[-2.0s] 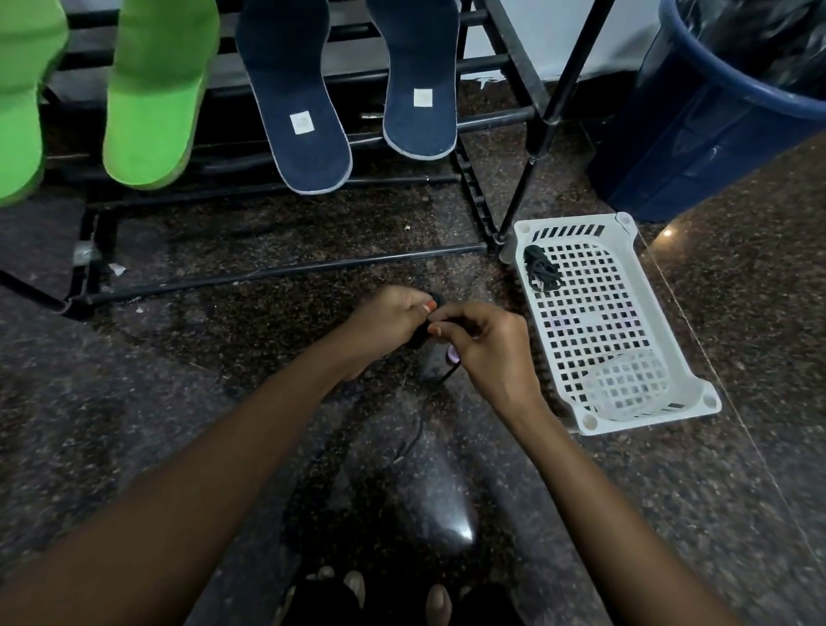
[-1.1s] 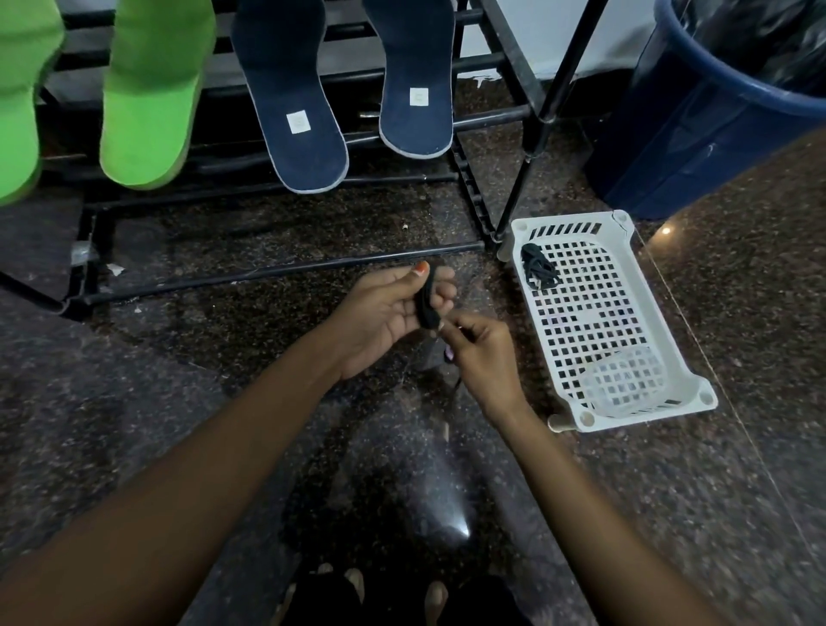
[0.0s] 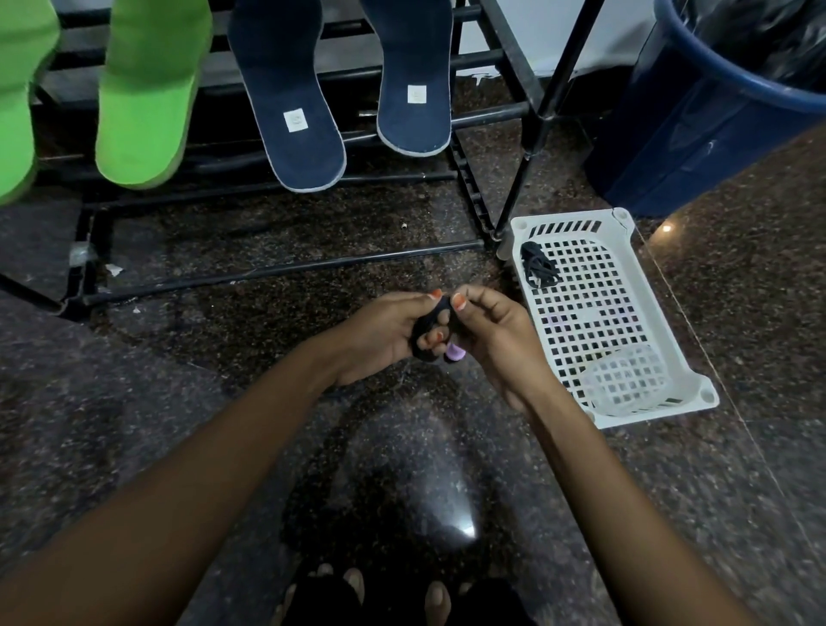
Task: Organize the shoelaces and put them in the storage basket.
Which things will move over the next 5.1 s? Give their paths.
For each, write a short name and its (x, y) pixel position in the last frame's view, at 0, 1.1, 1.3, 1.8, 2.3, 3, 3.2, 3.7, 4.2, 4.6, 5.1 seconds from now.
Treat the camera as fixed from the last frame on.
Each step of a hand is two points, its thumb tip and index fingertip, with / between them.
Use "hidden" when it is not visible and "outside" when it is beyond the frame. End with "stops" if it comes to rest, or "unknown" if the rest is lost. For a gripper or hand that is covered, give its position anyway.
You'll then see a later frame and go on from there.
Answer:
black shoelace: (431, 328) (447, 325) (444, 330) (447, 319) (439, 312) (449, 315) (450, 317) (450, 308) (450, 315) (458, 311) (491, 313)
left hand: (440, 296)/(451, 318) (449, 305)/(451, 295) (440, 311)/(455, 300) (438, 295)/(452, 281) (427, 289)/(441, 280) (446, 306)/(453, 308) (446, 312)/(457, 315) (443, 298)/(456, 305) (444, 300)/(444, 295) (451, 299)/(453, 298) (485, 304)/(497, 306)
right hand: (446, 297)/(444, 300) (451, 305)/(453, 297) (447, 313)/(447, 304) (458, 314)/(450, 305) (443, 314)/(442, 305) (458, 311)/(466, 294) (460, 314)/(475, 305) (455, 312)/(457, 295) (461, 305)/(466, 339) (505, 296)/(512, 284) (503, 311)/(491, 296)

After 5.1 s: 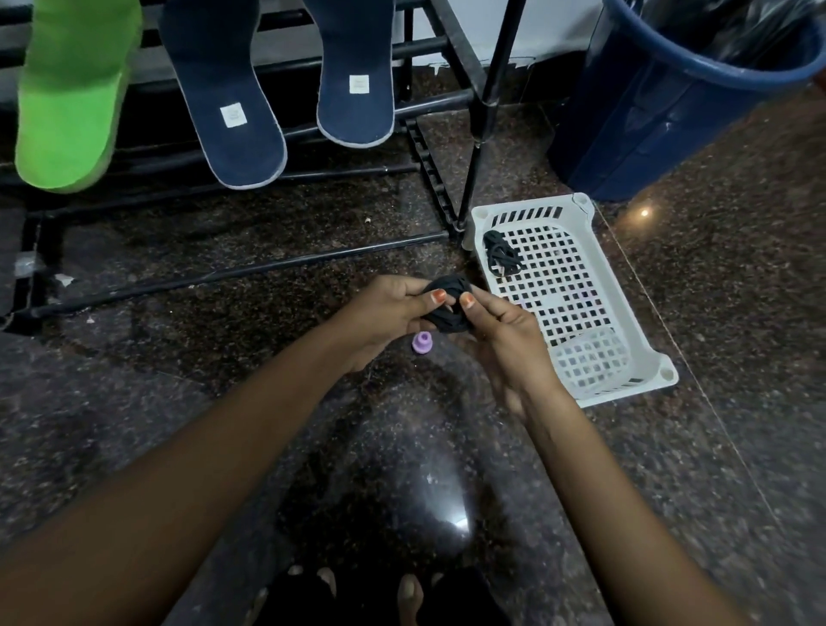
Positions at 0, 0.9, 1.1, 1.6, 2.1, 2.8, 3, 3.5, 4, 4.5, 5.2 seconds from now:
black shoelace: (449, 303) (567, 245) (563, 248) stops
small purple-capped bottle: (422, 343) (422, 343) (422, 343) (422, 343) (422, 343) (422, 343) (422, 342) (421, 344) (448, 328) (538, 292) (531, 297)
left hand: (442, 295)/(455, 297) (551, 241)/(548, 230) (546, 241)/(544, 233) (542, 232)/(538, 224) (534, 221)/(551, 219) (383, 304)/(399, 302) (380, 332)/(390, 311) (448, 218)/(432, 163) (489, 199)/(464, 141) (483, 198)/(457, 141) (484, 199)/(457, 141)
right hand: (459, 301)/(448, 287) (578, 248)/(576, 240) (574, 248)/(572, 243) (575, 237)/(572, 237) (601, 228)/(597, 223) (427, 330)/(421, 324) (423, 346)/(420, 332) (420, 337)/(421, 340) (449, 323)/(441, 320) (538, 284)/(538, 283) (521, 292)/(528, 273)

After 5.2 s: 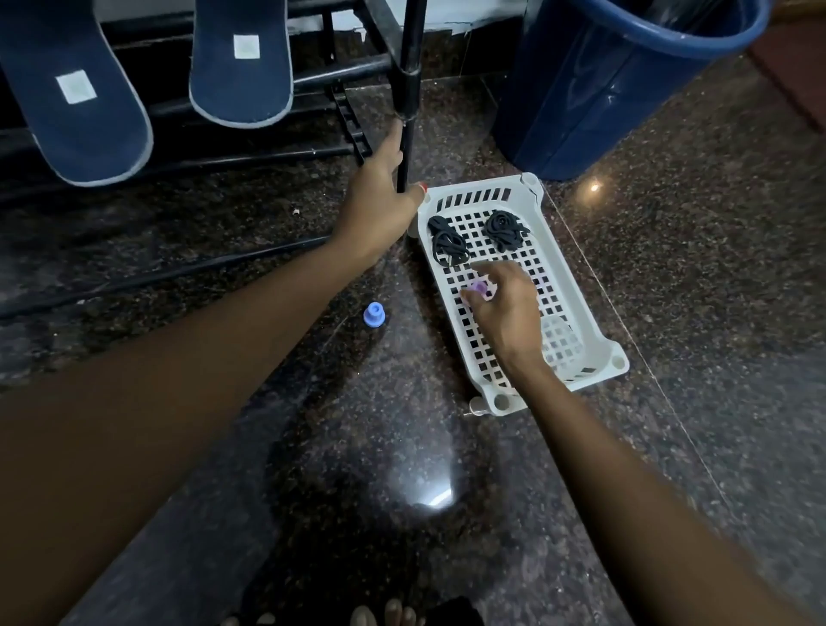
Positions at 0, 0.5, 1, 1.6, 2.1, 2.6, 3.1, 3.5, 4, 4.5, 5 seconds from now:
black shoelace: (505, 230) (505, 230) (505, 230) (505, 230) (505, 230) (505, 230) (505, 230) (505, 230) (497, 201) (472, 152) (451, 109)
small purple-capped bottle: (478, 290) (475, 295) (475, 295) (475, 295) (475, 295) (475, 295) (475, 295) (475, 295) (468, 261) (445, 207) (426, 160)
small blue-capped bottle: (374, 315) (374, 315) (375, 313) (513, 254) (532, 276) (536, 276) (538, 276) (538, 276) (528, 243) (502, 190) (480, 144)
white plastic basket: (508, 290) (508, 290) (508, 290) (508, 290) (508, 290) (508, 290) (511, 292) (509, 291) (499, 258) (475, 204) (457, 157)
left hand: (417, 185)/(382, 118) (416, 188)/(385, 119) (421, 190)/(388, 118) (425, 185)/(386, 114) (421, 185)/(384, 119) (407, 189)/(383, 118) (438, 249)/(412, 171) (458, 329)/(435, 269) (448, 303)/(425, 250) (454, 272)/(428, 226) (455, 253)/(434, 208)
right hand: (467, 286)/(474, 264) (379, 313)/(374, 296) (384, 315)/(376, 306) (508, 251)/(510, 236) (538, 272)/(536, 263) (536, 276)/(552, 245) (578, 328)/(595, 308) (582, 358)/(618, 363) (561, 325)/(566, 340) (531, 265)/(543, 276) (504, 227)/(528, 224)

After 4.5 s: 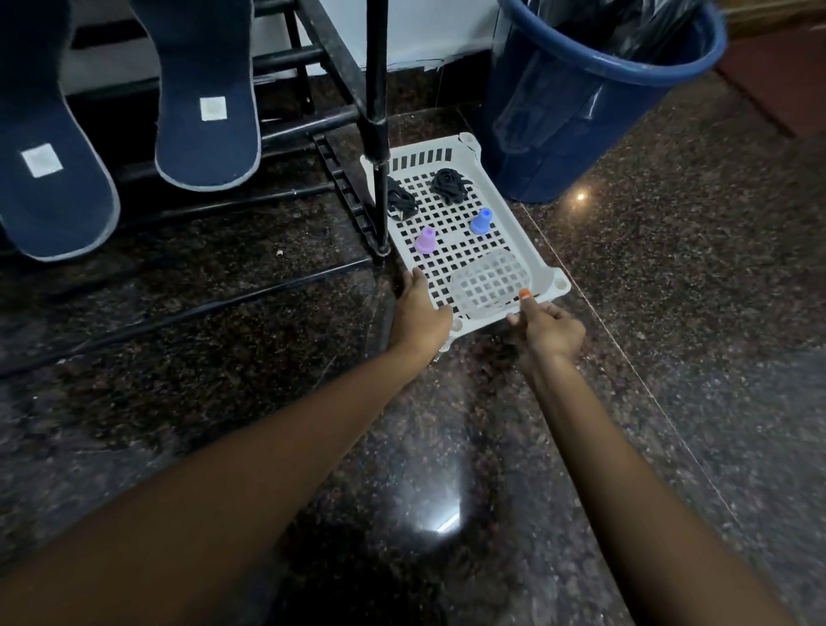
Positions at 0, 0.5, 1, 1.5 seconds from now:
black shoelace: (449, 186) (426, 146) (408, 127) (405, 126)
small purple-capped bottle: (426, 241) (404, 197) (390, 178) (374, 177)
small blue-capped bottle: (481, 222) (456, 178) (437, 159) (431, 156)
white plastic basket: (457, 236) (436, 191) (419, 171) (413, 169)
left hand: (440, 305)/(411, 261) (440, 287)/(416, 242) (433, 275)/(408, 229) (430, 265)/(410, 218)
right hand: (517, 292)/(529, 304) (488, 257)/(512, 251) (455, 252)/(469, 239) (444, 246)/(442, 244)

